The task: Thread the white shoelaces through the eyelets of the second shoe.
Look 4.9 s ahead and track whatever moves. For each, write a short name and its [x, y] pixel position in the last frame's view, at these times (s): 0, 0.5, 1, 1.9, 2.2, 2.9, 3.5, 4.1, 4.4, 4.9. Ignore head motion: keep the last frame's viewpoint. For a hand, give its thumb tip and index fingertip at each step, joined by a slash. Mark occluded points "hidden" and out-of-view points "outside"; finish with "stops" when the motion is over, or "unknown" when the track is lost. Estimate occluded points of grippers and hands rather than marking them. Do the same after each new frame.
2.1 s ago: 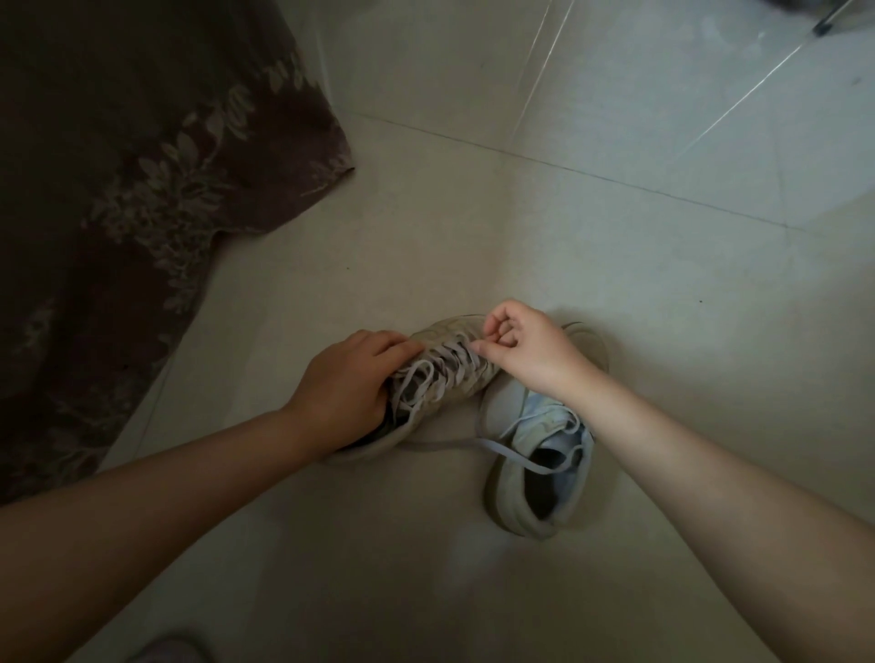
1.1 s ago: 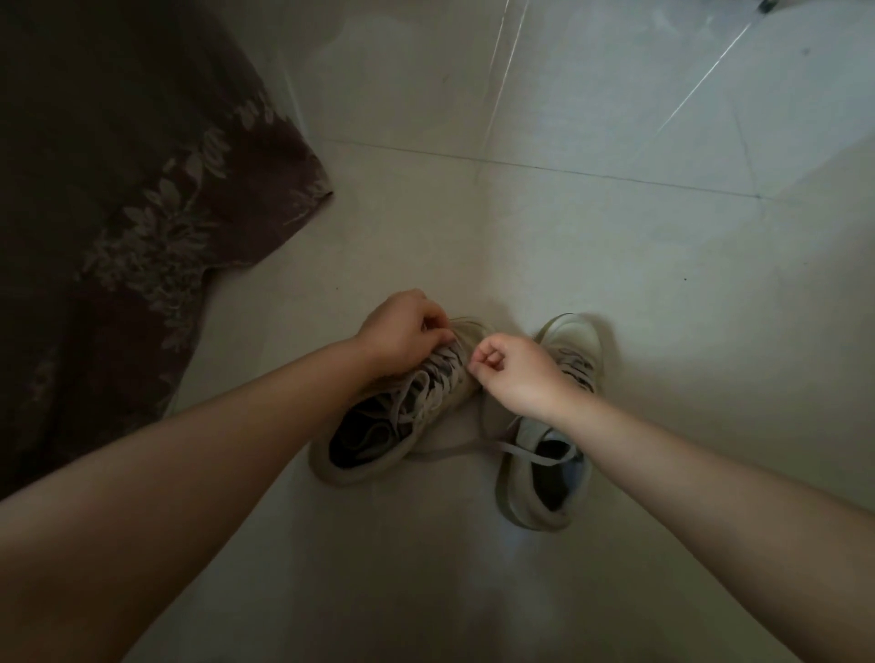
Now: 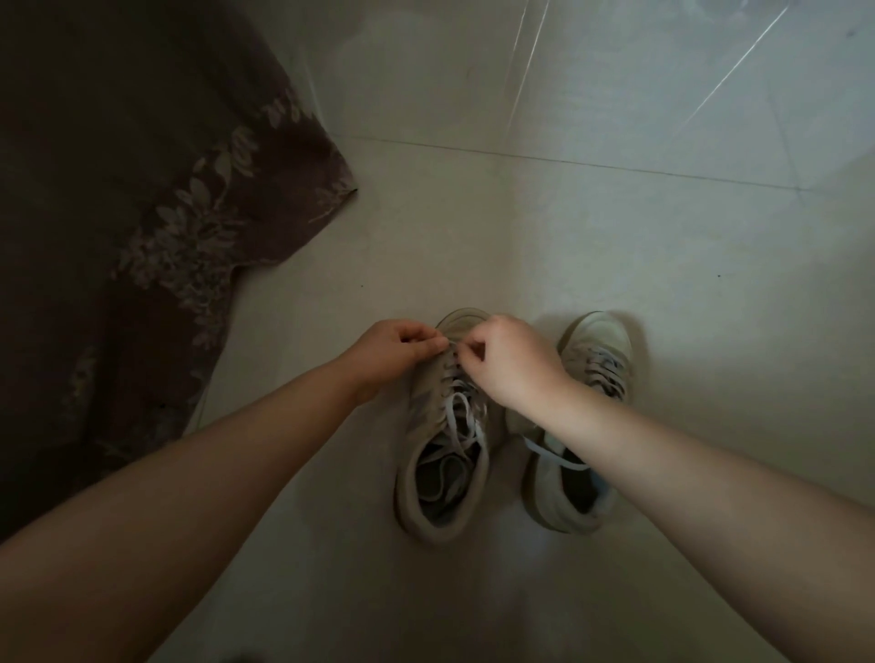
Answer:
off-white sneaker: [446, 424] [436, 426] [436, 430] [448, 441] [449, 440] [450, 448] stops
white shoelace: [458, 395] [455, 395] [454, 397] [461, 405] [462, 401] [461, 413] stops
left hand: [444, 341]/[447, 342] [448, 344]/[450, 343] [447, 346]/[445, 349] [445, 350]/[448, 356] [446, 352]/[445, 353] [449, 371]/[448, 364] [461, 385]/[454, 376] [436, 383]/[436, 379] [446, 393]/[443, 388] [449, 392]/[442, 387]
right hand: [455, 338]/[462, 350] [457, 352]/[468, 366] [448, 360]/[453, 368] [461, 367]/[456, 368] [486, 346]/[480, 345] [462, 373]/[466, 370] [472, 387]/[473, 386] [481, 380]/[468, 375] [479, 383]/[481, 381] [474, 395]/[480, 394]

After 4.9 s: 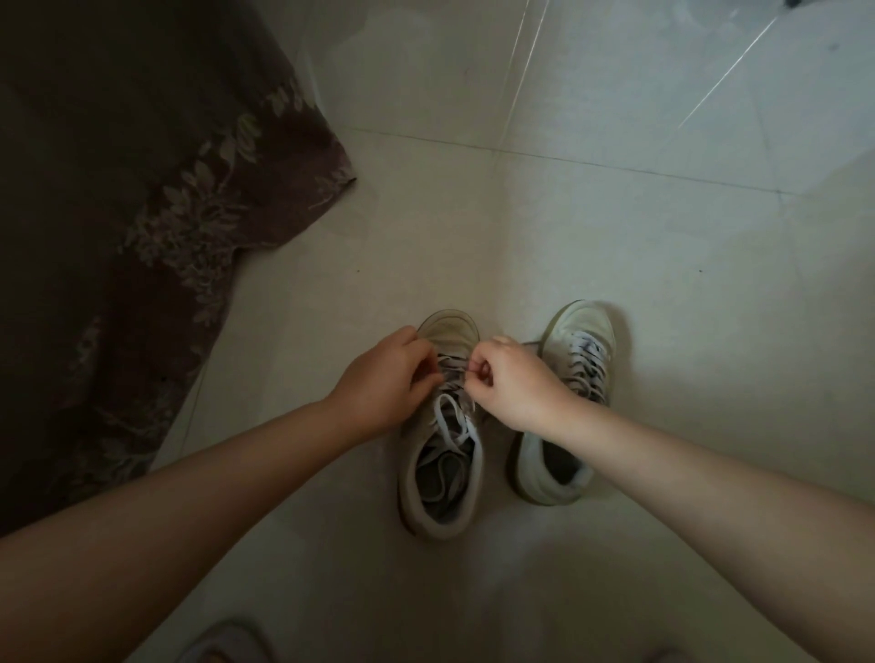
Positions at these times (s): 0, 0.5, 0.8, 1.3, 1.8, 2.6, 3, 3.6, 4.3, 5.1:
off-white sneaker: [443, 422] [445, 421] [445, 423] [444, 421] [443, 416] [446, 417] [442, 411] [444, 411] [452, 411] [453, 404]
left hand: [439, 370]/[433, 365] [427, 361]/[422, 367] [436, 366]/[430, 363] [437, 375]/[434, 376] [436, 381]/[430, 375] [443, 388]/[436, 382] [419, 380]/[412, 385] [426, 380]/[421, 386] [448, 372]/[437, 374] [444, 382]/[433, 383]
right hand: [463, 372]/[468, 373] [471, 371]/[477, 365] [463, 373]/[472, 369] [468, 379]/[471, 384] [470, 377]/[481, 369] [470, 392]/[476, 373] [472, 399]/[472, 384] [456, 392]/[471, 391] [464, 409]/[473, 376] [471, 390]/[474, 383]

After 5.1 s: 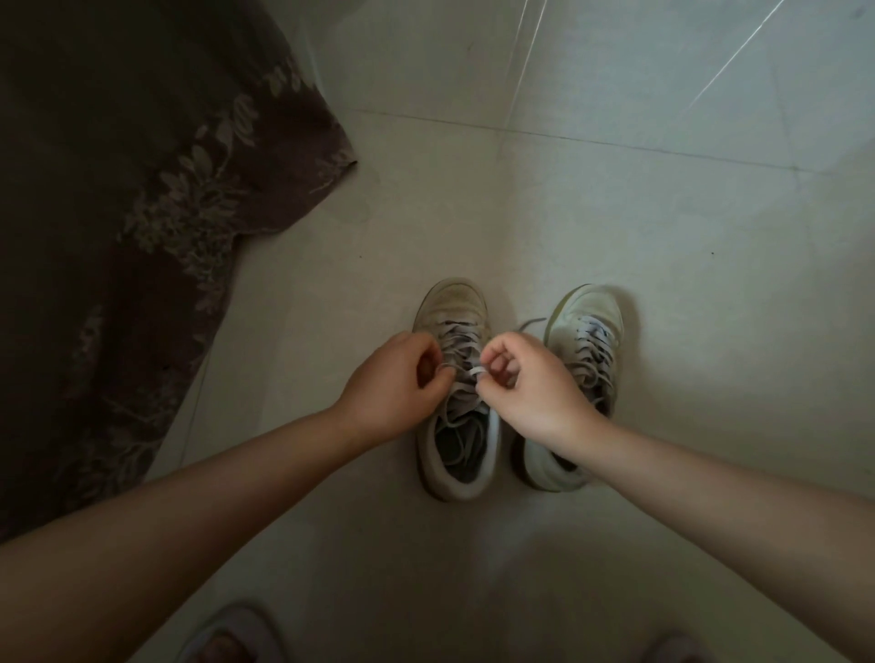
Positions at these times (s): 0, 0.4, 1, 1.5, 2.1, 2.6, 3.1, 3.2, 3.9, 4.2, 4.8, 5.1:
off-white sneaker: [457, 391] [462, 393] [463, 393] [460, 396] [458, 390] [465, 385] [472, 379] [474, 371] [480, 371] [475, 381] [471, 366] [482, 370]
white shoelace: [462, 372] [463, 375] [461, 377] [465, 378] [465, 377] [471, 353] [478, 349] [477, 343] [478, 334] [489, 347] [483, 346] [496, 346]
left hand: [448, 368]/[437, 369] [435, 360]/[431, 370] [440, 350]/[430, 357] [451, 361]/[449, 361] [443, 393]/[420, 405] [437, 330]/[427, 355] [375, 308]/[348, 339] [359, 314]/[337, 343] [522, 291]/[485, 288] [481, 236]/[454, 252] [460, 365]/[438, 372] [474, 364]/[450, 374]
right hand: [475, 376]/[479, 370] [487, 377]/[495, 383] [465, 363]/[471, 362] [467, 356]/[464, 363] [481, 373]/[497, 365] [484, 401]/[493, 384] [603, 323]/[572, 353] [607, 324]/[580, 351] [483, 318]/[460, 300] [503, 271]/[474, 314] [506, 304]/[507, 357] [506, 293]/[510, 349]

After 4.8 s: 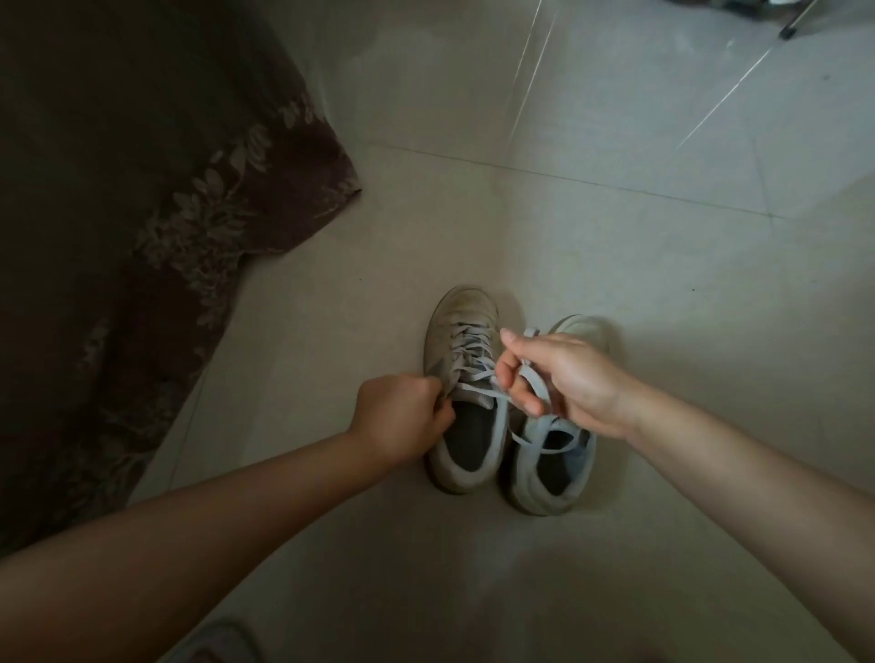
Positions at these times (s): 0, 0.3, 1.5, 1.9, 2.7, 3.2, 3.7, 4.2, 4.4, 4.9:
off-white sneaker: [463, 390] [475, 394] [477, 398] [477, 398] [478, 386] [477, 386] [470, 375] stops
white shoelace: [476, 370] [489, 371] [499, 351] [502, 342] [491, 362] [491, 362] [483, 357] [475, 346] [485, 344] [481, 335]
left hand: [453, 388]/[432, 394] [466, 388]/[443, 397] [500, 357]/[519, 353] [471, 308]/[454, 313] [463, 375]/[454, 369] [468, 341]/[440, 365] [442, 383]/[447, 397] [473, 374]/[493, 339] [474, 356]/[469, 352] [475, 325]/[484, 341]
right hand: [498, 332]/[498, 382] [499, 323]/[501, 375] [510, 339]/[507, 342] [543, 309]/[518, 322] [483, 412]/[504, 327] [526, 347]/[513, 318] [548, 353]/[543, 360] [454, 348]/[487, 359] [478, 348]/[490, 359] [487, 319]/[497, 328]

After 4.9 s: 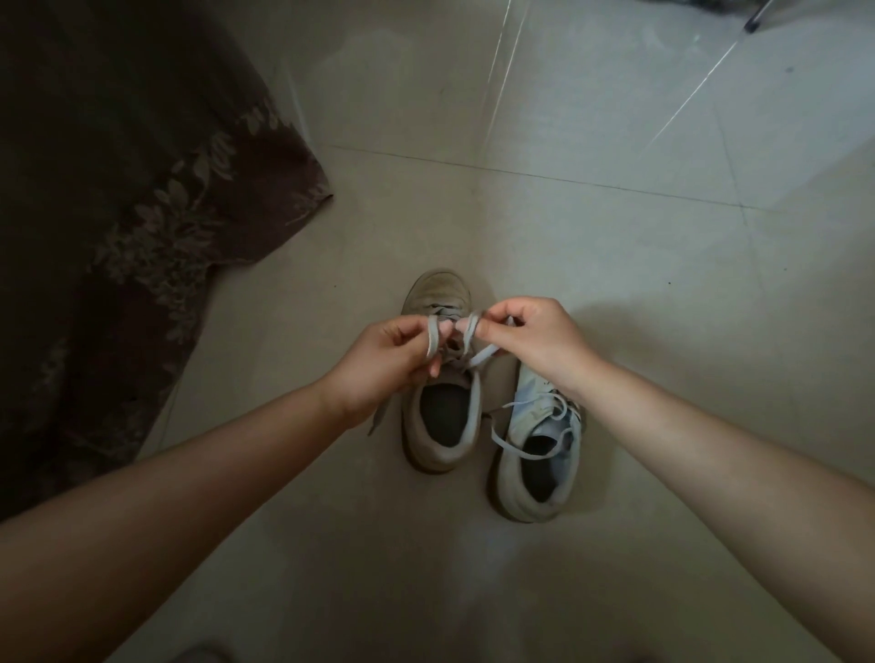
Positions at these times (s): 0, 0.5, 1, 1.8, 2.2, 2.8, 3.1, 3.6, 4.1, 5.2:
off-white sneaker: [440, 375] [441, 376] [440, 372] [441, 369] [415, 383] [408, 377] stops
white shoelace: [453, 339] [448, 352] [457, 341] [479, 345] [375, 353] [413, 374] stops
white shoelace: [550, 410] [550, 410] [550, 410] [550, 410] [582, 391] [595, 399] [596, 407] [594, 403] [589, 405] [588, 419]
left hand: [447, 328]/[458, 345] [455, 380]/[466, 358] [429, 344]/[419, 365] [481, 386]/[488, 342] [478, 428]/[462, 391] [565, 389]/[538, 368] [565, 366]/[566, 360] [557, 360]/[556, 365] [552, 368]/[543, 366] [556, 377]/[544, 373]
right hand: [458, 322]/[470, 330] [430, 362]/[465, 362] [483, 330]/[483, 333] [597, 346]/[596, 352] [564, 357]/[568, 356] [566, 367]/[579, 366] [569, 371]/[570, 374] [570, 369]/[578, 365] [562, 380]/[566, 376] [579, 379]/[579, 387]

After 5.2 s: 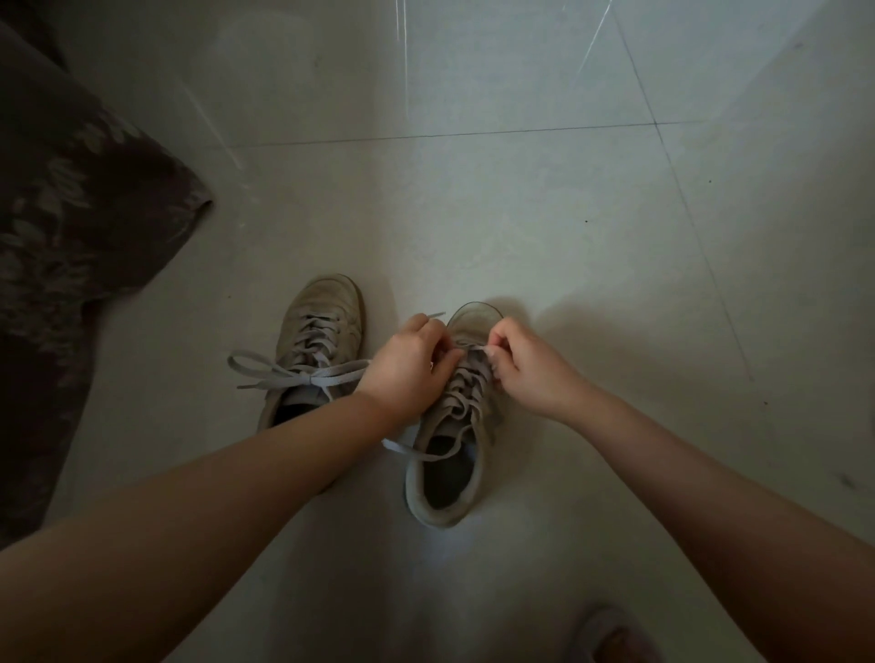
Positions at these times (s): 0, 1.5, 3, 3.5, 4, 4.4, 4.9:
left hand: [459, 346]/[449, 344] [447, 368]/[441, 365] [433, 370]/[423, 362] [435, 374]/[424, 376] [448, 415]/[441, 390] [456, 452]/[417, 462] [452, 389]/[444, 385]
right hand: [486, 343]/[488, 351] [483, 375]/[494, 378] [473, 381]/[480, 379] [469, 383]/[475, 388] [460, 403]/[469, 400] [469, 402]/[470, 402] [458, 401]/[470, 400]

